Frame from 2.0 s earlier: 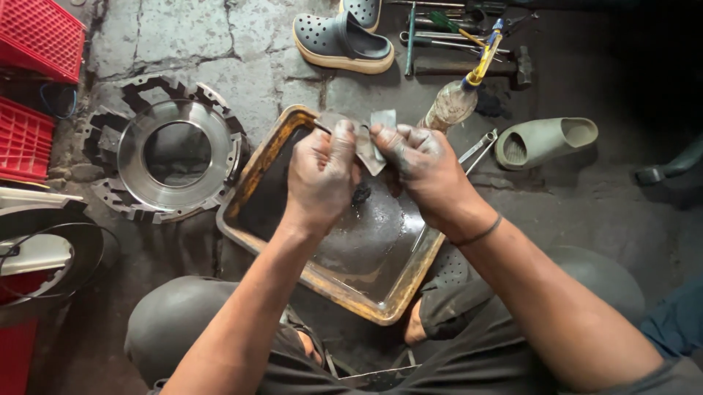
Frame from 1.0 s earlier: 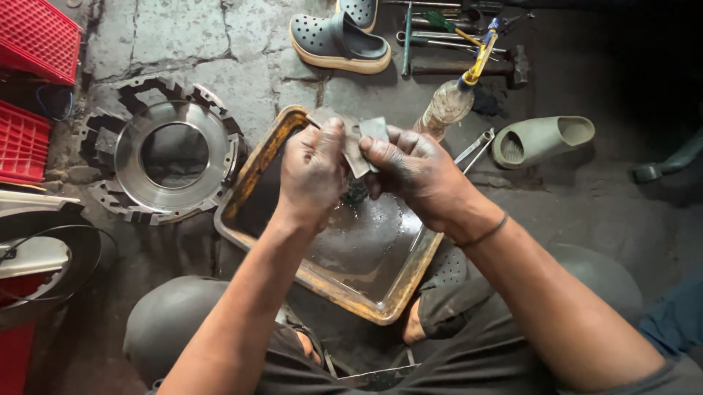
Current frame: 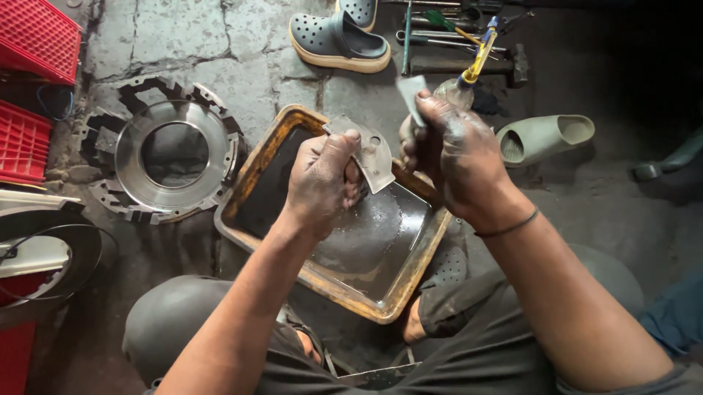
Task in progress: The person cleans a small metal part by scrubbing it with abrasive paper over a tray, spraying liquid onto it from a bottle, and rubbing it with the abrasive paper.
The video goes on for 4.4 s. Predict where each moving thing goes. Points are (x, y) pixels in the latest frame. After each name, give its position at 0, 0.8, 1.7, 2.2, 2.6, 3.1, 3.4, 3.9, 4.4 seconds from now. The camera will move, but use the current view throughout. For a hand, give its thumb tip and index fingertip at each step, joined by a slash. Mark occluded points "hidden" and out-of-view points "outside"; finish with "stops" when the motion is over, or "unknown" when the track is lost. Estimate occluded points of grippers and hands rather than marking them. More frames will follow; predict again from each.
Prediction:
small flat metal plate with a hole: (367, 150) (356, 154) (361, 140) (359, 143) (365, 144) (378, 154) (379, 151) (374, 141) (350, 137)
gray piece of abrasive paper: (414, 97) (393, 117) (375, 121) (374, 122) (378, 117) (381, 113) (388, 110) (465, 66) (411, 113)
left hand: (349, 133)/(351, 174) (352, 127)/(353, 133) (376, 150)/(385, 144) (376, 152)/(382, 150) (377, 157)/(386, 142) (385, 163)/(393, 151) (386, 163)/(394, 153) (378, 152)/(373, 159) (374, 143)/(375, 143)
right hand: (422, 96)/(414, 125) (400, 116)/(384, 139) (383, 118)/(384, 149) (378, 119)/(374, 128) (380, 117)/(373, 136) (385, 108)/(376, 134) (389, 111)/(383, 138) (455, 77)/(438, 74) (407, 120)/(400, 123)

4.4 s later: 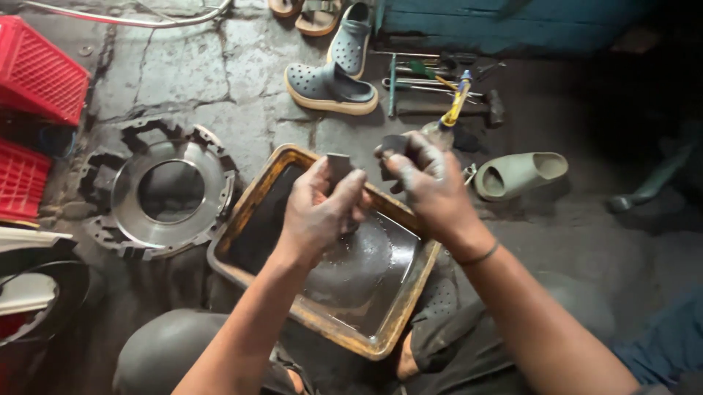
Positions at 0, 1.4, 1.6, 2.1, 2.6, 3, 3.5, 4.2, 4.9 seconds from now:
small flat metal plate with a hole: (338, 170) (316, 181) (312, 174) (302, 195) (318, 202) (324, 185) (316, 181) (317, 186) (308, 182)
gray piece of abrasive paper: (393, 148) (389, 152) (385, 164) (364, 155) (354, 187) (354, 180) (346, 180) (334, 180) hidden
left hand: (360, 175)/(361, 176) (289, 144)/(326, 131) (291, 145)/(316, 130) (293, 167)/(312, 166) (287, 161)/(337, 164) (271, 143)/(340, 140) (240, 140)/(331, 126) (235, 144)/(326, 126) (228, 143)/(316, 117)
right hand: (390, 154)/(384, 157) (386, 156)/(382, 146) (386, 160)/(384, 136) (365, 169)/(351, 154) (359, 186)/(352, 179) (345, 173)/(336, 158) (329, 206)/(316, 189) (338, 206)/(324, 186) (341, 210)/(316, 189)

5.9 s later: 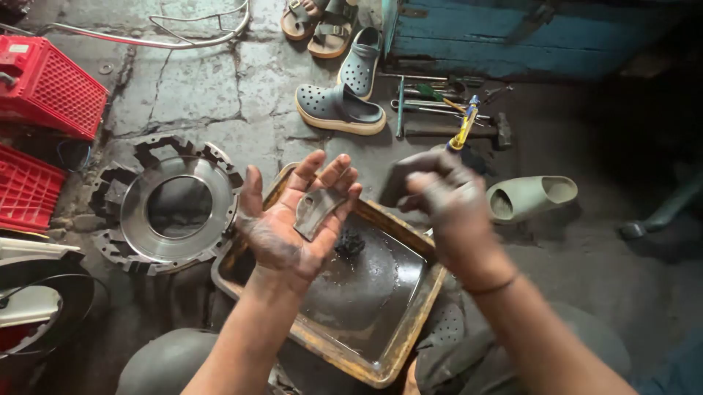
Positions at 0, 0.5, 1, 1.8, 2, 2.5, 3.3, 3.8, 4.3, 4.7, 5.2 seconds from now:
small flat metal plate with a hole: (316, 211) (318, 205) (319, 207) (304, 212) (293, 198) (275, 205) (291, 219) (298, 219) (300, 224) (300, 216) (305, 204)
gray piece of abrasive paper: (397, 183) hidden hidden (320, 201) hidden hidden hidden (311, 210) (314, 223) (325, 216) (310, 234)
left hand: (245, 167)/(317, 155) (252, 170)/(329, 152) (249, 168)/(331, 146) (229, 171)/(311, 149) (216, 171)/(299, 146) (204, 176)/(285, 147) (214, 171)/(300, 147) (215, 170)/(304, 150) (213, 171)/(305, 150) (207, 169)/(298, 146) (212, 169)/(306, 145)
right hand: (416, 179)/(406, 168) (331, 240)/(321, 217) (340, 232)/(324, 211) (322, 228)/(310, 207) (302, 239)/(289, 221) (296, 232)/(274, 216) (310, 223)/(292, 205) (307, 221)/(291, 204) (310, 230)/(289, 210) (327, 230)/(306, 207) (322, 241)/(299, 221)

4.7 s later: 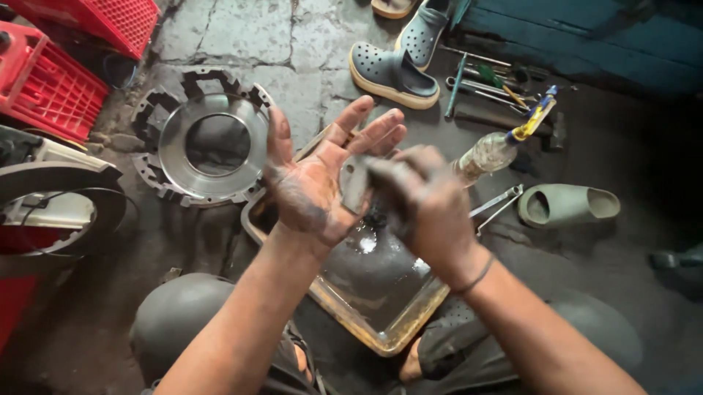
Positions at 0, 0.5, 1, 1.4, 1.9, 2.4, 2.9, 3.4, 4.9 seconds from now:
small flat metal plate with a hole: (354, 182) (364, 170) (361, 184) (351, 177) (377, 148) (391, 161) (387, 169) (395, 175) (405, 168)
gray piece of abrasive paper: (382, 187) (364, 203) (401, 189) (426, 179) (429, 188) (478, 166) (465, 167) (463, 158) (436, 150)
left hand: (268, 115)/(366, 107) (277, 115)/(376, 107) (293, 116)/(382, 112) (355, 148)/(364, 133) (370, 130)/(376, 156) (392, 181)/(401, 146) (390, 159)/(395, 156) (395, 167)/(397, 170) (407, 165)/(410, 178)
right hand: (379, 201)/(366, 174) (373, 212)/(358, 187) (384, 200)/(371, 174) (454, 171)/(440, 162) (456, 182)/(447, 174) (504, 158)/(490, 150) (483, 159)/(474, 140) (463, 153)/(449, 163) (431, 157)/(424, 177)

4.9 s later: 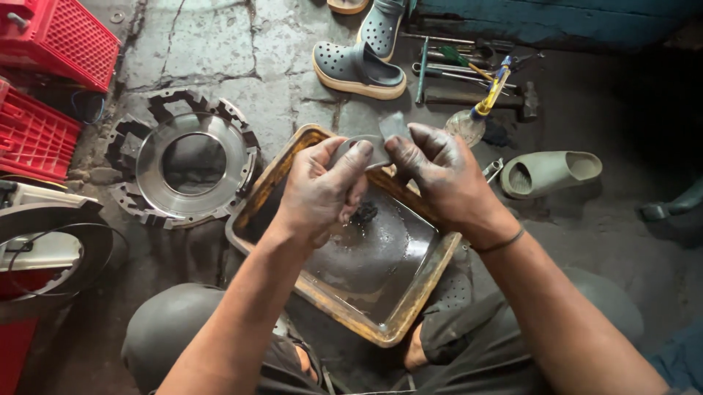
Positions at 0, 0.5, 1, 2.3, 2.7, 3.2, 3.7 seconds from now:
small flat metal plate with a hole: (367, 153) (374, 150) (371, 147) (372, 153) (378, 167) stops
gray piece of abrasive paper: (394, 131) (437, 96) (418, 120) (395, 125) (397, 131) (403, 143) (457, 104)
left hand: (368, 149)/(374, 162) (369, 148)/(371, 162) (366, 143)/(368, 160) (367, 140)/(379, 165) (373, 144)/(375, 181) (371, 143)/(371, 185) (360, 145)/(377, 176)
right hand: (390, 138)/(388, 159) (425, 110)/(410, 138) (415, 126)/(403, 119) (388, 143)/(385, 156) (387, 145)/(382, 151) (390, 145)/(388, 159) (452, 104)/(440, 126)

